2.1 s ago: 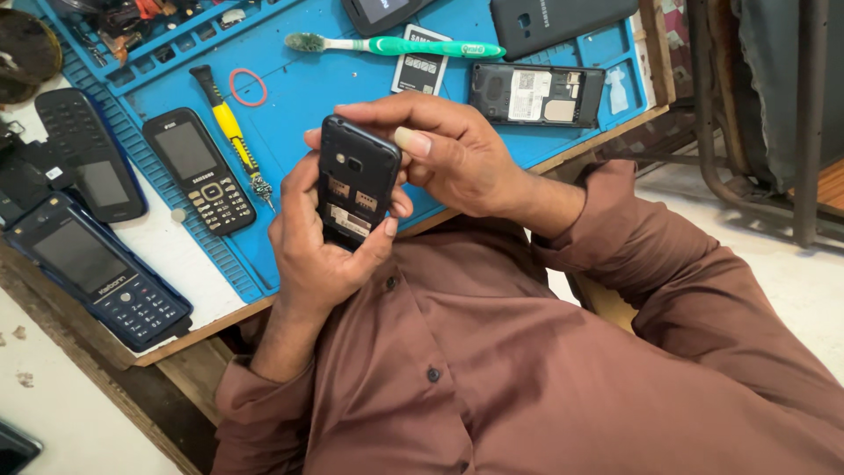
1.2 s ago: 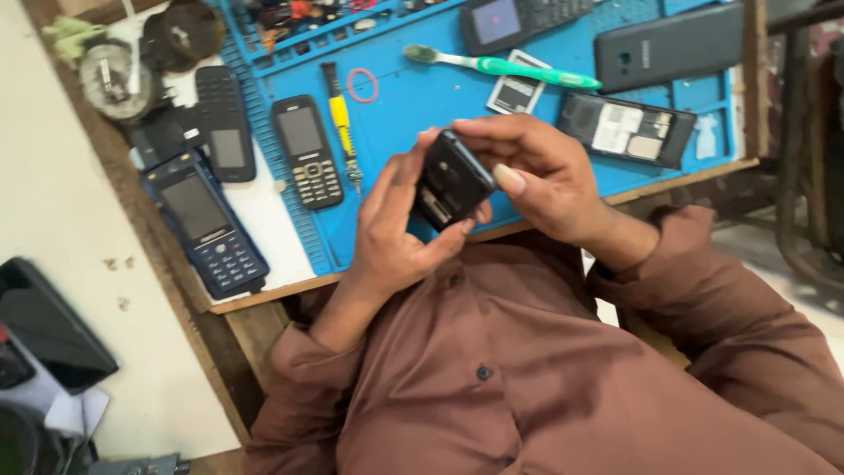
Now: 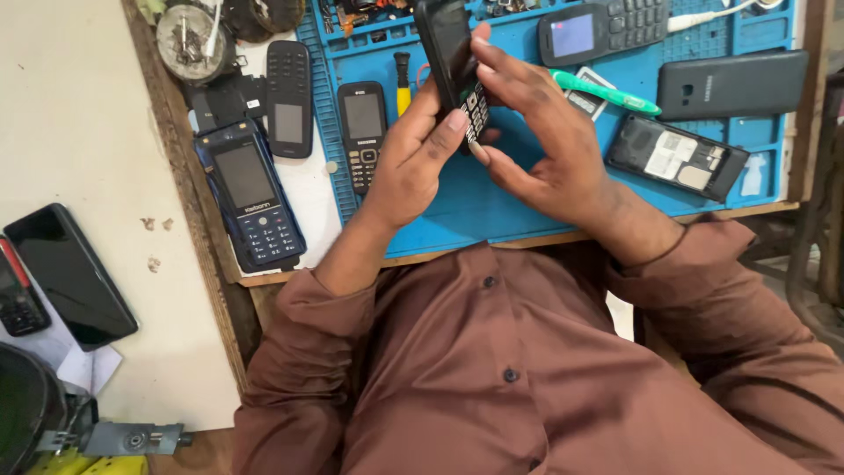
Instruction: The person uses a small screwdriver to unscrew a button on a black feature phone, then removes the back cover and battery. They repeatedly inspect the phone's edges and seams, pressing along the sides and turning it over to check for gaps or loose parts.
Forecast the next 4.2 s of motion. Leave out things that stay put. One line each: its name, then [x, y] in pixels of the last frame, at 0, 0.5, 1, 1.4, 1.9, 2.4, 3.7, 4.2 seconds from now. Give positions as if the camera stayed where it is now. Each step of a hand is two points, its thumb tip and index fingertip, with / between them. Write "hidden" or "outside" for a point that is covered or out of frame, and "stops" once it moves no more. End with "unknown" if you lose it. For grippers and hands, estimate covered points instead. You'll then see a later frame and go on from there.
black feature phone with white keys: [455, 73] [460, 69] [458, 61] [460, 62] [460, 61] [465, 54] [469, 58] [473, 60]
left hand: [455, 119]/[464, 52] [481, 119]/[449, 34] [476, 113]/[451, 28] [476, 116]/[453, 30] [478, 119]/[449, 27] [489, 126]/[453, 24] [494, 125]/[451, 21] [493, 125]/[457, 29]
right hand: [482, 147]/[485, 69] [491, 146]/[475, 68] [489, 153]/[471, 75] [489, 147]/[473, 78] [490, 150]/[473, 80] [490, 157]/[490, 69] [491, 154]/[482, 72] [496, 150]/[500, 57]

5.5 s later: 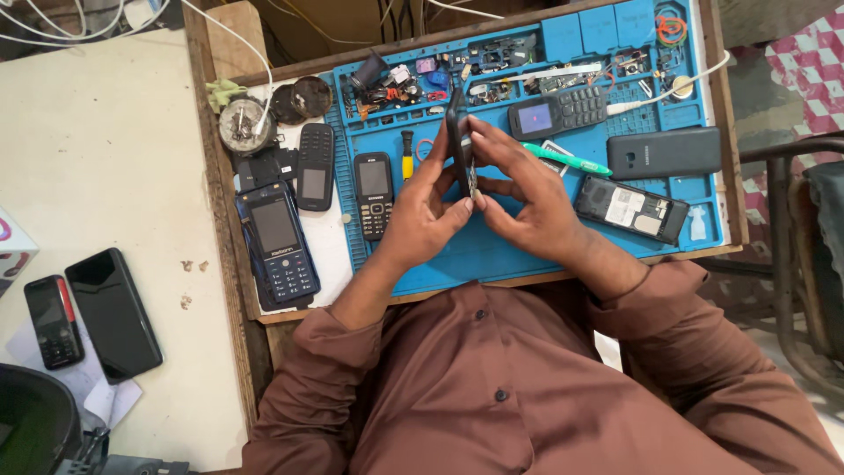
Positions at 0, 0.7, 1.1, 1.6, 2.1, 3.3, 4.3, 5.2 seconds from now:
black feature phone with white keys: [462, 148] [466, 148] [468, 146] [476, 146] [487, 153] [465, 131] stops
left hand: [471, 201]/[445, 120] [473, 202]/[454, 123] [475, 205]/[459, 126] [487, 211]/[464, 124] [498, 222]/[471, 128] [450, 182]/[461, 142] [461, 198]/[466, 142] [465, 198]/[471, 147]
right hand: [481, 200]/[474, 134] [476, 204]/[475, 131] [478, 205]/[475, 130] [488, 191]/[495, 125] [503, 161]/[516, 115] [485, 194]/[486, 126] [492, 174]/[489, 123] [491, 174]/[489, 123]

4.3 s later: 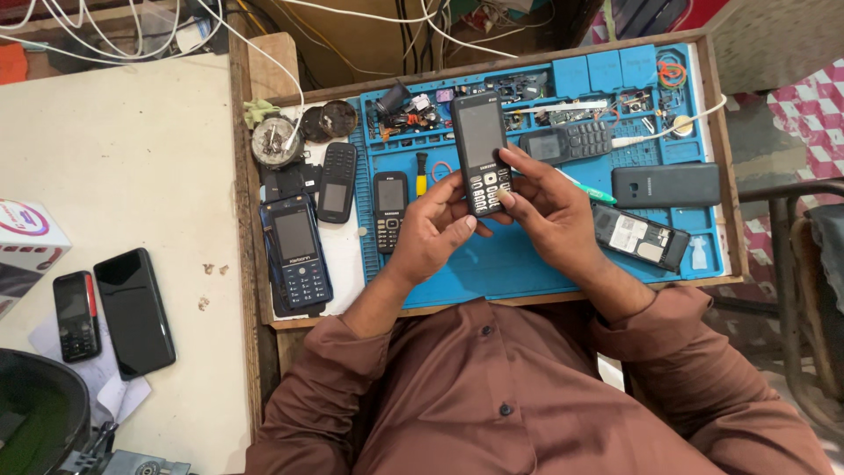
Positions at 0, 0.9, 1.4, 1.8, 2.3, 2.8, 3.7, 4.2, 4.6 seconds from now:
black feature phone with white keys: [483, 153] [483, 155] [483, 155] [483, 154] [481, 154] [481, 156] [478, 172] [472, 169] [470, 174]
left hand: [476, 217]/[482, 166] [479, 218]/[487, 171] [478, 217]/[485, 171] [479, 219]/[486, 172] [480, 218]/[489, 173] [489, 225]/[479, 167] [488, 214]/[467, 165] [478, 209]/[463, 158] [476, 209]/[461, 160]
right hand: [506, 197]/[504, 150] [505, 197]/[505, 150] [505, 198]/[503, 150] [506, 197]/[507, 150] [508, 196]/[504, 153] [489, 218]/[497, 161] [494, 232]/[487, 166] [494, 229]/[484, 167] [490, 231]/[480, 174]

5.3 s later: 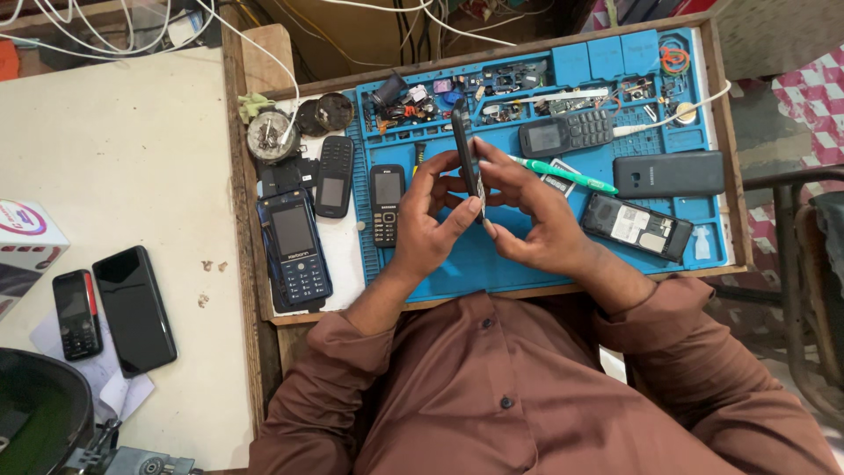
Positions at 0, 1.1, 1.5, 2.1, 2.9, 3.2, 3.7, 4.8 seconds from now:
left hand: [477, 202]/[460, 152] [488, 204]/[464, 144] [489, 205]/[470, 144] [493, 210]/[473, 150] [493, 212]/[477, 157] [492, 212]/[476, 158] [493, 211]/[478, 160] [478, 202]/[467, 151]
right hand: [487, 229]/[482, 162] [490, 230]/[487, 150] [496, 225]/[486, 154] [496, 227]/[496, 151] [501, 224]/[495, 157] [502, 223]/[494, 158] [501, 220]/[498, 161] [493, 230]/[491, 153]

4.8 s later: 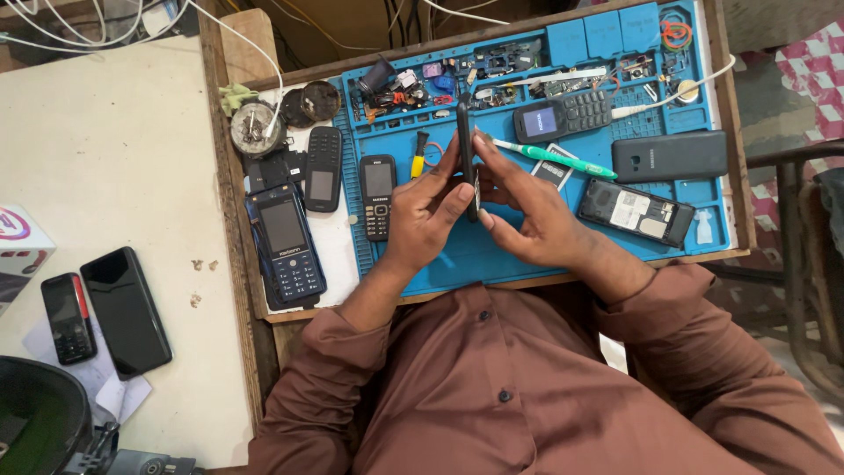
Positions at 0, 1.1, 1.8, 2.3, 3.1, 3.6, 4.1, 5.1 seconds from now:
black feature phone with white keys: [468, 158] [444, 154] [446, 156] [447, 158] [431, 153] stops
left hand: [470, 190]/[457, 137] [436, 172]/[432, 126] [439, 176]/[433, 131] [439, 176]/[437, 138] [424, 171]/[417, 134] [426, 173]/[415, 131] stops
right hand: [486, 218]/[482, 138] [550, 180]/[482, 124] [548, 171]/[482, 125] [539, 149]/[474, 157] [546, 150]/[530, 160] [534, 149]/[516, 158] [532, 150]/[515, 164] [529, 151]/[516, 168]

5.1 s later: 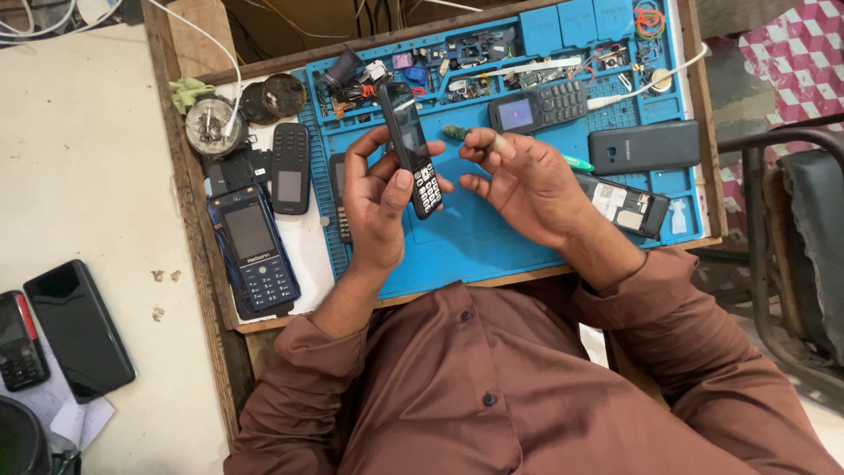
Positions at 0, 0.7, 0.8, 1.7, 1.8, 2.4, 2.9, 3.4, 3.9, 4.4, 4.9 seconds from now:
black feature phone with white keys: [410, 150] [412, 149] [411, 149] [412, 148] [411, 148] [415, 150] [416, 153] [418, 153] [419, 155] [421, 157] [431, 161]
left hand: [404, 173]/[393, 128] [406, 172]/[395, 127] [407, 172]/[395, 127] [409, 171]/[398, 127] [409, 171]/[398, 127] [411, 173]/[401, 130] [412, 174]/[401, 134] [413, 174]/[402, 134] [416, 176]/[404, 134] [418, 177]/[406, 135] [437, 184]/[409, 135]
right hand: [507, 143]/[495, 162] [505, 144]/[491, 160] [504, 147]/[490, 158] [488, 188]/[500, 174] [488, 191]/[501, 176] [490, 178]/[499, 169] [497, 165]/[495, 176] [492, 174]/[486, 171] [500, 173]/[501, 176] [497, 165]/[494, 172] [530, 146]/[500, 171]

